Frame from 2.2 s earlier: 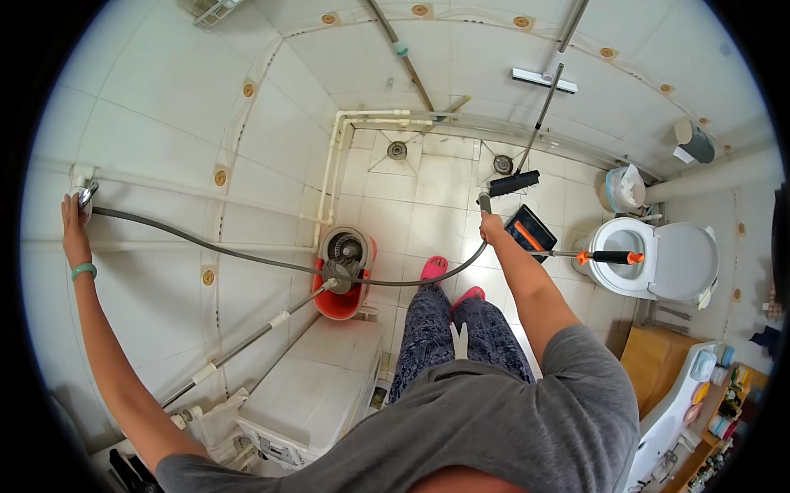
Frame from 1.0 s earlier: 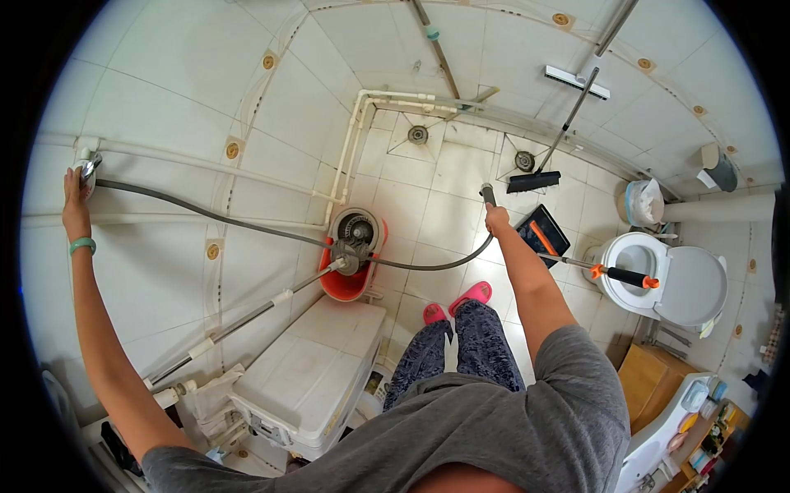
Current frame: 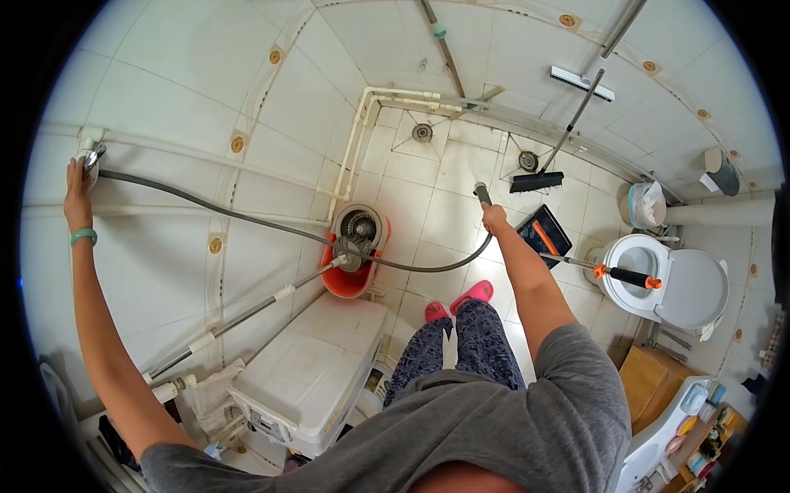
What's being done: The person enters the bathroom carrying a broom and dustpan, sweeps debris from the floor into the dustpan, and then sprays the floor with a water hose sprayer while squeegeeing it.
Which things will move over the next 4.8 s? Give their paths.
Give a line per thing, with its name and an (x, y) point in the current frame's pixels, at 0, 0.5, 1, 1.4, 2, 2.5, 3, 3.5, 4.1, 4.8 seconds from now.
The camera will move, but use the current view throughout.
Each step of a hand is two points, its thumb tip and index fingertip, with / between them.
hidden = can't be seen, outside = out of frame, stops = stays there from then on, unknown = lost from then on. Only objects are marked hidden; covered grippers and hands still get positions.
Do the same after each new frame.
handheld sprayer with gray hose: (483, 194) (488, 200) (482, 202) (495, 230) (468, 225) (487, 241) (455, 241) (442, 220) (430, 209) (459, 201)
right hand: (482, 201)/(484, 217) (485, 207)/(486, 221) (482, 210)/(484, 225) (493, 233)/(492, 246) (466, 232)/(468, 247) (485, 246)/(483, 258) (452, 249)/(453, 263) (440, 229)/(443, 240) (430, 217)/(434, 229) (459, 214)/(460, 224)

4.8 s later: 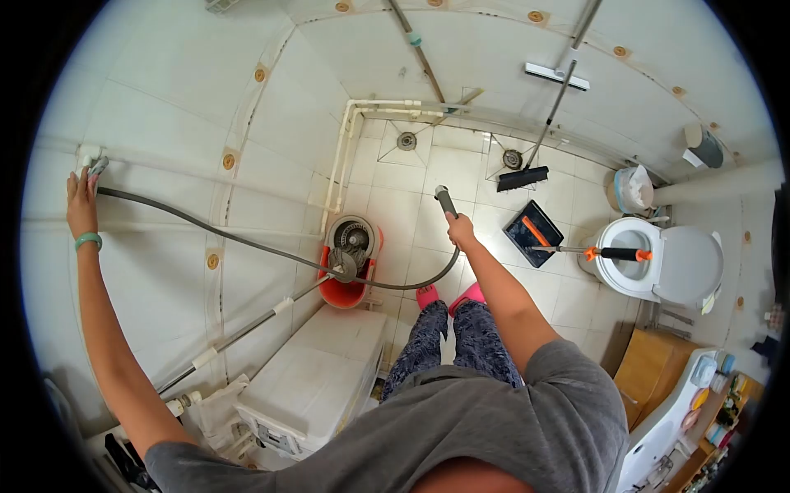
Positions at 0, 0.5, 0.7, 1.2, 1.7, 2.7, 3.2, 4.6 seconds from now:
handheld sprayer with gray hose: (446, 201) (530, 243) (537, 247) (538, 247) (545, 249) (528, 251) (521, 248) (535, 247)
left hand: (86, 180)/(83, 166) (95, 171)/(89, 153) (99, 168)/(97, 149) (93, 170)/(92, 153) stops
right hand: (447, 213)/(449, 224) (525, 252)/(521, 263) (535, 254)/(530, 266) (536, 252)/(533, 259) (541, 251)/(538, 259) (528, 252)/(526, 261) (520, 251)/(517, 261) (535, 250)/(529, 261)

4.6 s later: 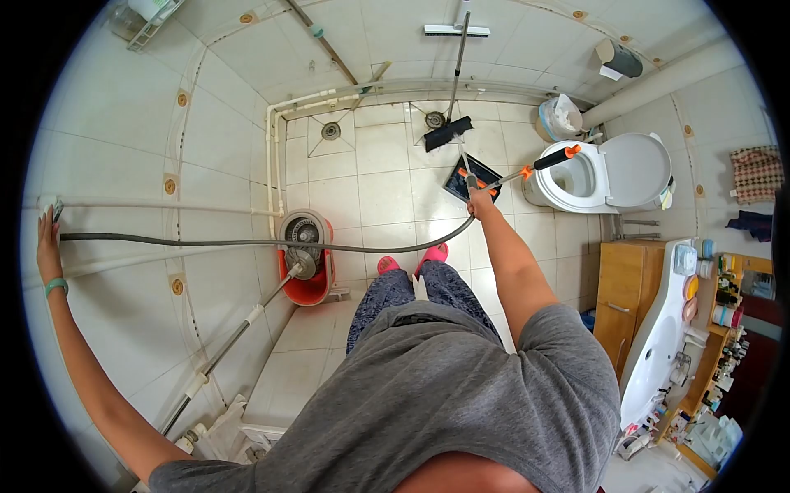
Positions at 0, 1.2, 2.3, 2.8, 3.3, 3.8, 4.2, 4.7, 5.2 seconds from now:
chrome faucet lever: (56, 212) (55, 212) (56, 213) (56, 212) (56, 212) (49, 235) stops
left hand: (53, 226)/(49, 207) (52, 226)/(50, 205) (51, 227)/(49, 206) (53, 226)/(49, 205) (52, 226)/(50, 206) (76, 173)/(70, 151) (441, 19)/(436, 19) (472, 41)/(455, 39) (469, 42)/(458, 43)
right hand: (472, 186)/(470, 197) (470, 186)/(470, 194) (465, 186)/(465, 197) (473, 183)/(473, 191) (465, 191)/(466, 199) (466, 191)/(464, 205) (465, 197)/(460, 210) (473, 184)/(471, 195) (480, 190)/(478, 199)

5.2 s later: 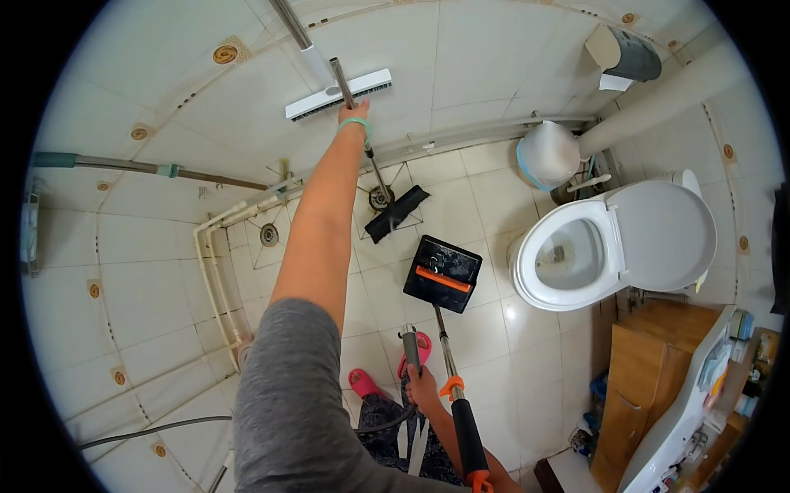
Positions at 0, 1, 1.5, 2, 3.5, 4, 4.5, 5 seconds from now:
handheld sprayer with gray hose: (410, 349) (392, 351) (364, 341) (329, 321) (342, 328) (358, 326) (356, 325) (354, 321)
black broom with metal handle: (381, 182) (328, 268) (334, 277) (326, 285) (328, 293) (324, 294) stops
left hand: (367, 102)/(353, 107) (299, 330)/(300, 323) (297, 372)/(304, 365) (287, 375)/(289, 366) (306, 379)/(311, 378) (298, 379)/(303, 374) (304, 386)/(307, 379) (304, 386)/(307, 388)
right hand: (410, 366)/(410, 373) (393, 371)/(397, 373) (368, 353)/(373, 353) (332, 327)/(343, 338) (343, 337)/(354, 345) (360, 331)/(369, 346) (356, 331)/(364, 344) (354, 326)/(363, 337)

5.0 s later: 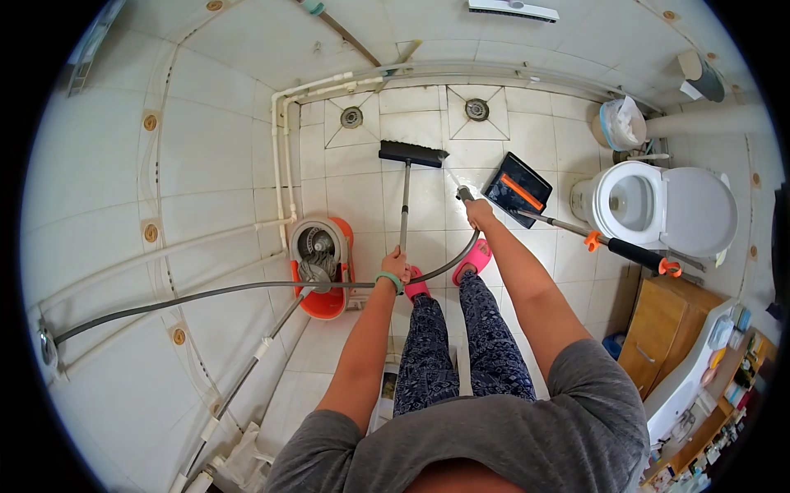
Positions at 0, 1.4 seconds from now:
handheld sprayer with gray hose: (465, 195) (427, 194)
right hand: (466, 199)/(469, 214) (429, 196)/(437, 212)

